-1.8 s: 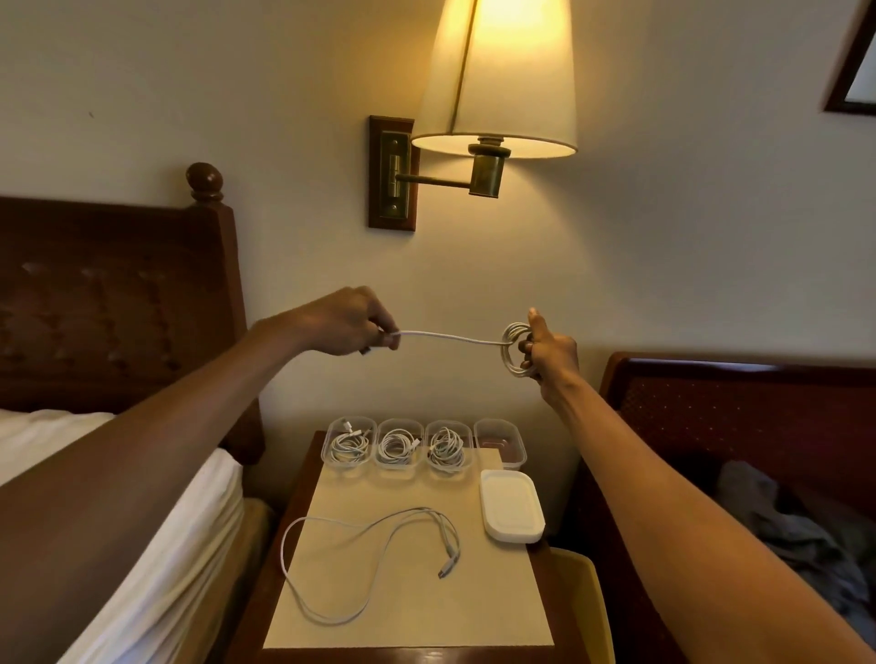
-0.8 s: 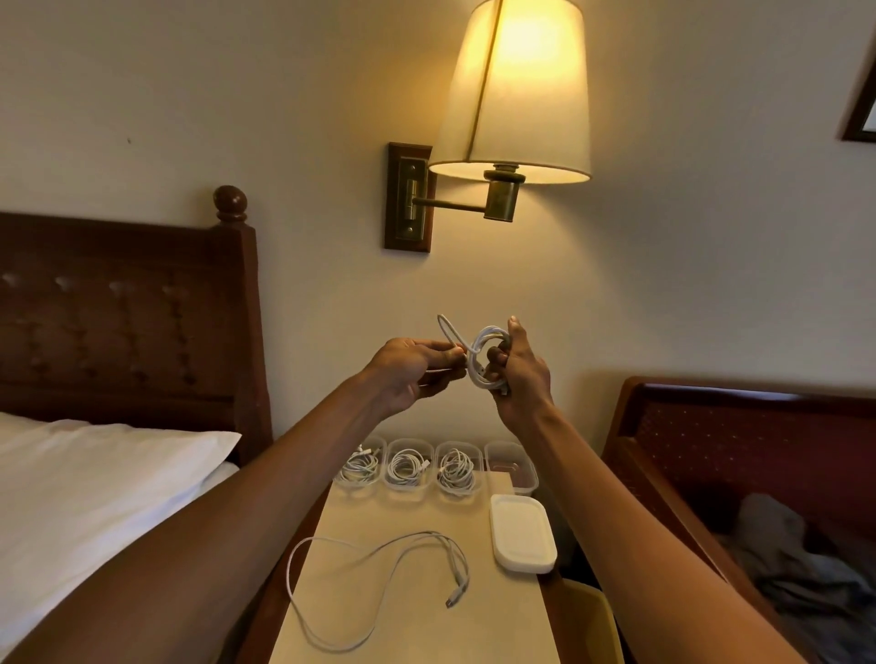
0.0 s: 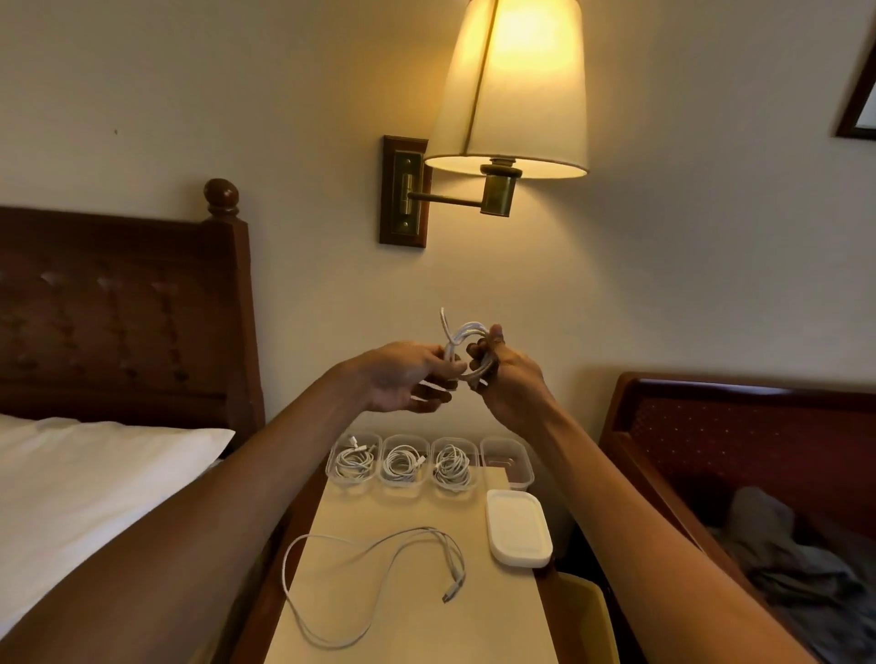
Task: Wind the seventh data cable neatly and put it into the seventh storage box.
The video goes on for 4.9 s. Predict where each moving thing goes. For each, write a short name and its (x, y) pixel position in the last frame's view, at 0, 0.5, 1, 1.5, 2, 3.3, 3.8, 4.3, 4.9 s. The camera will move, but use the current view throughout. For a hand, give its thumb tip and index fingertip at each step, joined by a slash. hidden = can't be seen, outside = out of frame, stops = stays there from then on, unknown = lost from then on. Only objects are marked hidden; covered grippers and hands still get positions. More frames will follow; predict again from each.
white data cable: (469, 350) (457, 351) (458, 343) (439, 345) (435, 344) (424, 353) (418, 355) (424, 358) (423, 370)
left hand: (464, 370)/(461, 374) (429, 373)/(431, 368) (393, 401)/(403, 411) (420, 386)/(429, 375) (432, 388)/(437, 389) (422, 372)/(428, 364) (423, 370)/(425, 369) (426, 381)/(432, 370) (427, 381)/(432, 373)
right hand: (493, 327)/(470, 352) (471, 352)/(462, 359) (467, 337)/(459, 348) (449, 344)/(440, 357) (438, 350)/(430, 360) (434, 360)/(439, 371) (447, 360)/(434, 368) (442, 354)/(436, 370) (449, 361)/(466, 349)

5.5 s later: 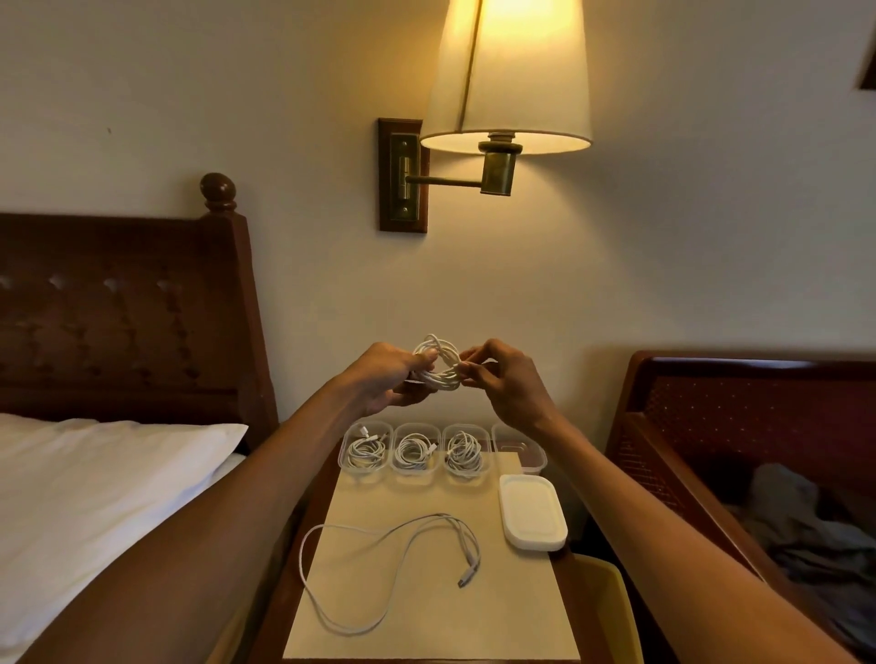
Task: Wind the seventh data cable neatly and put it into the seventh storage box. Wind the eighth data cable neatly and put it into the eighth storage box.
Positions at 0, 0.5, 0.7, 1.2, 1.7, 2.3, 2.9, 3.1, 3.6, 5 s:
white data cable: (437, 363) (474, 355) (509, 377) (531, 443) (513, 454) (520, 458) stops
light grey data cable: (396, 563) (396, 563) (396, 563) (396, 563) (396, 563) (396, 563) (398, 579) (410, 518) (390, 412) (464, 351)
left hand: (436, 355)/(438, 371) (468, 362)/(472, 362) (482, 380)/(475, 373) (464, 450)/(469, 444) (463, 459)/(470, 451) (457, 449)/(462, 441) (439, 521)/(436, 515) (440, 473)/(443, 477) (418, 363)/(415, 384) (465, 326)/(462, 321)
right hand: (466, 366)/(467, 365) (500, 358)/(493, 363) (534, 373)/(532, 375) (551, 427)/(549, 431) (517, 435)/(520, 440) (510, 430)/(512, 419) (451, 528)/(455, 508) (462, 486)/(463, 486) (452, 382)/(456, 376) (479, 343)/(430, 368)

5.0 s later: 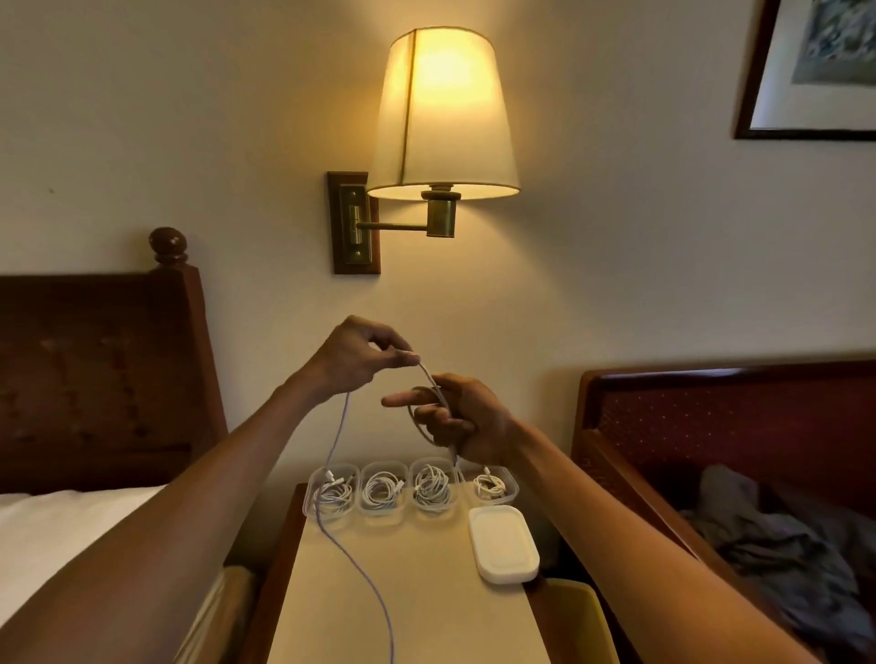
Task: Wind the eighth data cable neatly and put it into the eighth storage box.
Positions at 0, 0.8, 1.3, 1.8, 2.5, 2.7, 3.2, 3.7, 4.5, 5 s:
light grey data cable: (418, 383) (435, 409) (441, 403) (436, 390) (430, 422) (434, 400) (447, 391) (453, 440) (438, 423) (443, 422)
left hand: (416, 360)/(414, 356) (426, 425)/(424, 441) (413, 370)/(409, 367) (428, 425)/(439, 436) (408, 379)/(404, 377) (381, 368)/(386, 375) (429, 462)/(444, 462) (421, 407)/(432, 406) (423, 391)/(427, 392) (429, 395)/(431, 398)
right hand: (431, 375)/(386, 403) (434, 367)/(421, 386) (433, 370)/(387, 419) (446, 344)/(427, 352) (418, 381)/(381, 440) (422, 365)/(383, 395) (450, 349)/(431, 361) (431, 400)/(408, 450) (439, 372)/(441, 417) (441, 369)/(437, 414)

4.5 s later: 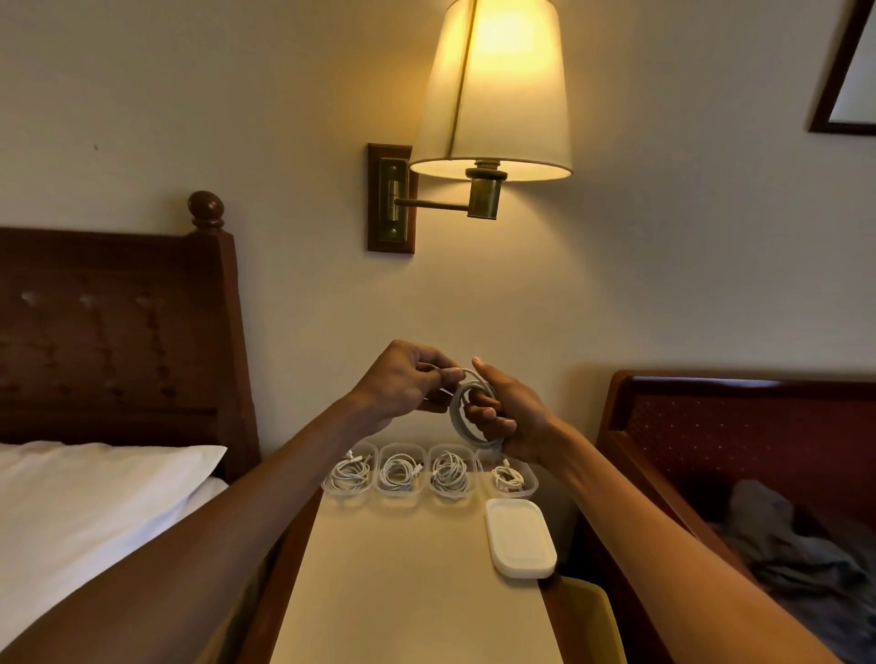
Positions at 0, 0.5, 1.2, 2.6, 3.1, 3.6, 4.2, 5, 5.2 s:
white data cable: (506, 478) (506, 478) (506, 478) (506, 478) (506, 478) (506, 478) (506, 478) (489, 482) (460, 527)
light grey data cable: (472, 411) (477, 410) (495, 410) (478, 409) (514, 452) (499, 463) (502, 463) (492, 461) (459, 502)
clear plastic storage box: (506, 474) (506, 474) (506, 474) (506, 474) (506, 474) (506, 474) (502, 470) (484, 462) (455, 511)
left hand: (459, 376)/(461, 377) (464, 382)/(466, 385) (503, 424)/(508, 406) (463, 414)/(464, 410) (472, 451)/(476, 447) (478, 463)/(484, 460) (478, 461)/(483, 460) (476, 448)/(460, 443) (447, 501)/(430, 481)
right hand: (475, 359)/(475, 405) (478, 355)/(470, 401) (489, 366)/(483, 399) (484, 410)/(478, 407) (522, 450)/(515, 448) (511, 458)/(512, 461) (506, 460)/(512, 462) (497, 457)/(500, 451) (461, 490)/(471, 484)

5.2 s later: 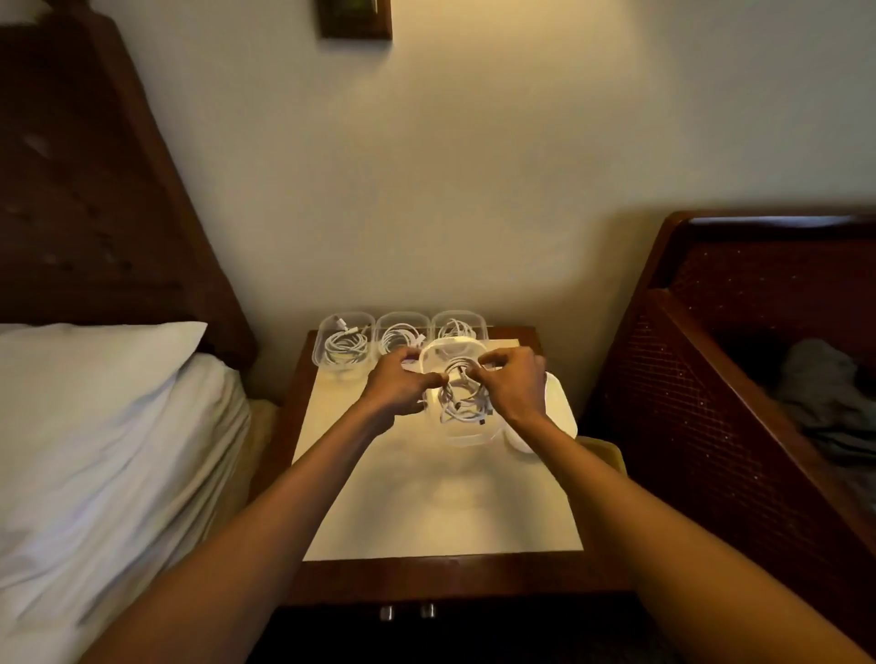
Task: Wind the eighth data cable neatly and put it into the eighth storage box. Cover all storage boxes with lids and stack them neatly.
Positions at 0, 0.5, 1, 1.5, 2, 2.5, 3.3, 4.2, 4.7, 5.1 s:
white data cable: (464, 407) (388, 481) (383, 487) (399, 487) (399, 487) (399, 487) hidden hidden hidden hidden
light grey data cable: (461, 382) (390, 457) (388, 464) (408, 464) (408, 464) (408, 464) hidden hidden hidden hidden
clear plastic storage box: (458, 389) (393, 469) (393, 474) (397, 478) (397, 478) (397, 478) (397, 478) (394, 489) stops
white plastic lid: (552, 408) (552, 408) (552, 408) (552, 408) (530, 409) (507, 389) (397, 457) (394, 463) stops
left hand: (449, 377)/(430, 356) (383, 440)/(364, 432) (380, 437)/(357, 429) (442, 378)/(440, 370) (511, 415)/(491, 405) (479, 396)/(467, 386) (374, 454)/(361, 416) stops
right hand: (467, 364)/(479, 357) (409, 435)/(419, 425) (404, 433)/(416, 427) (528, 387)/(535, 379) (557, 409)/(569, 402) (539, 393)/(544, 384) (413, 445)/(433, 425) (416, 451)/(428, 429) (414, 451)/(429, 419) (413, 442)/(420, 411)

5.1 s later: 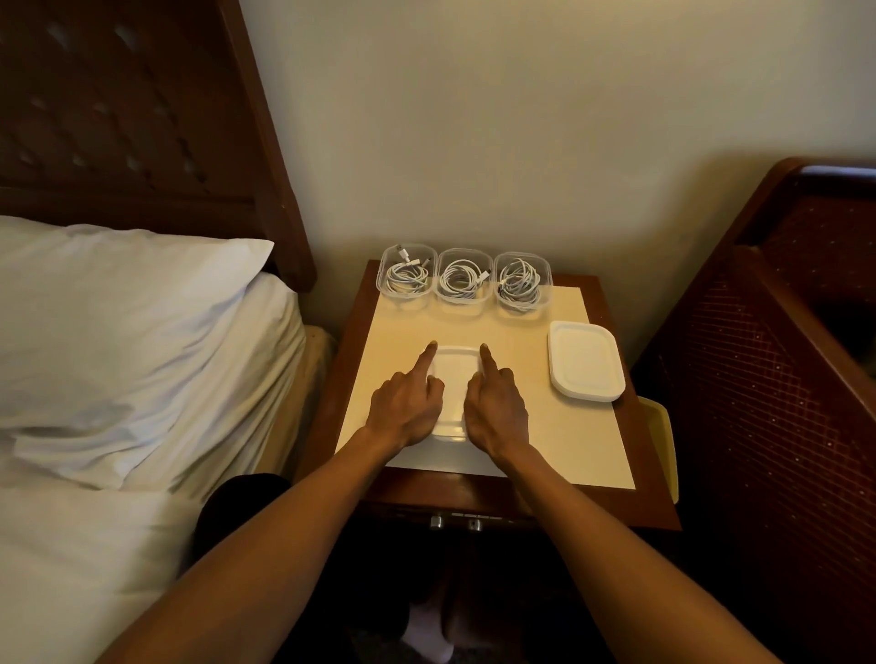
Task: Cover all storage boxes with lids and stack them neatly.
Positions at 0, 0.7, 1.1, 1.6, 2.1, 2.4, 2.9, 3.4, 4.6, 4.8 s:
clear plastic storage box: (454, 412) (398, 393) (375, 384) (370, 388) stops
white plastic lid: (454, 390) (399, 378) (374, 370) (370, 374) stops
clear storage box with coiled cables: (521, 283) (521, 283) (521, 283) (521, 283) (521, 283) (521, 282) (514, 291) (481, 389) (474, 382) (474, 382)
left hand: (436, 374)/(428, 339) (375, 353)/(374, 347) (350, 344)/(348, 338) (352, 333)/(341, 313) (463, 295)/(464, 287) (474, 278)/(477, 283) (471, 283)/(482, 299) (446, 379)/(446, 397) (556, 351)/(544, 334) (557, 340)/(543, 321)
right hand: (479, 370)/(486, 342) (429, 361)/(441, 347) (399, 354)/(411, 346) (419, 342)/(428, 347) (553, 277)/(559, 287) (543, 301)/(553, 302) (549, 309)/(544, 320) (515, 410)/(516, 420) (611, 369)/(618, 365) (610, 356)/(617, 357)

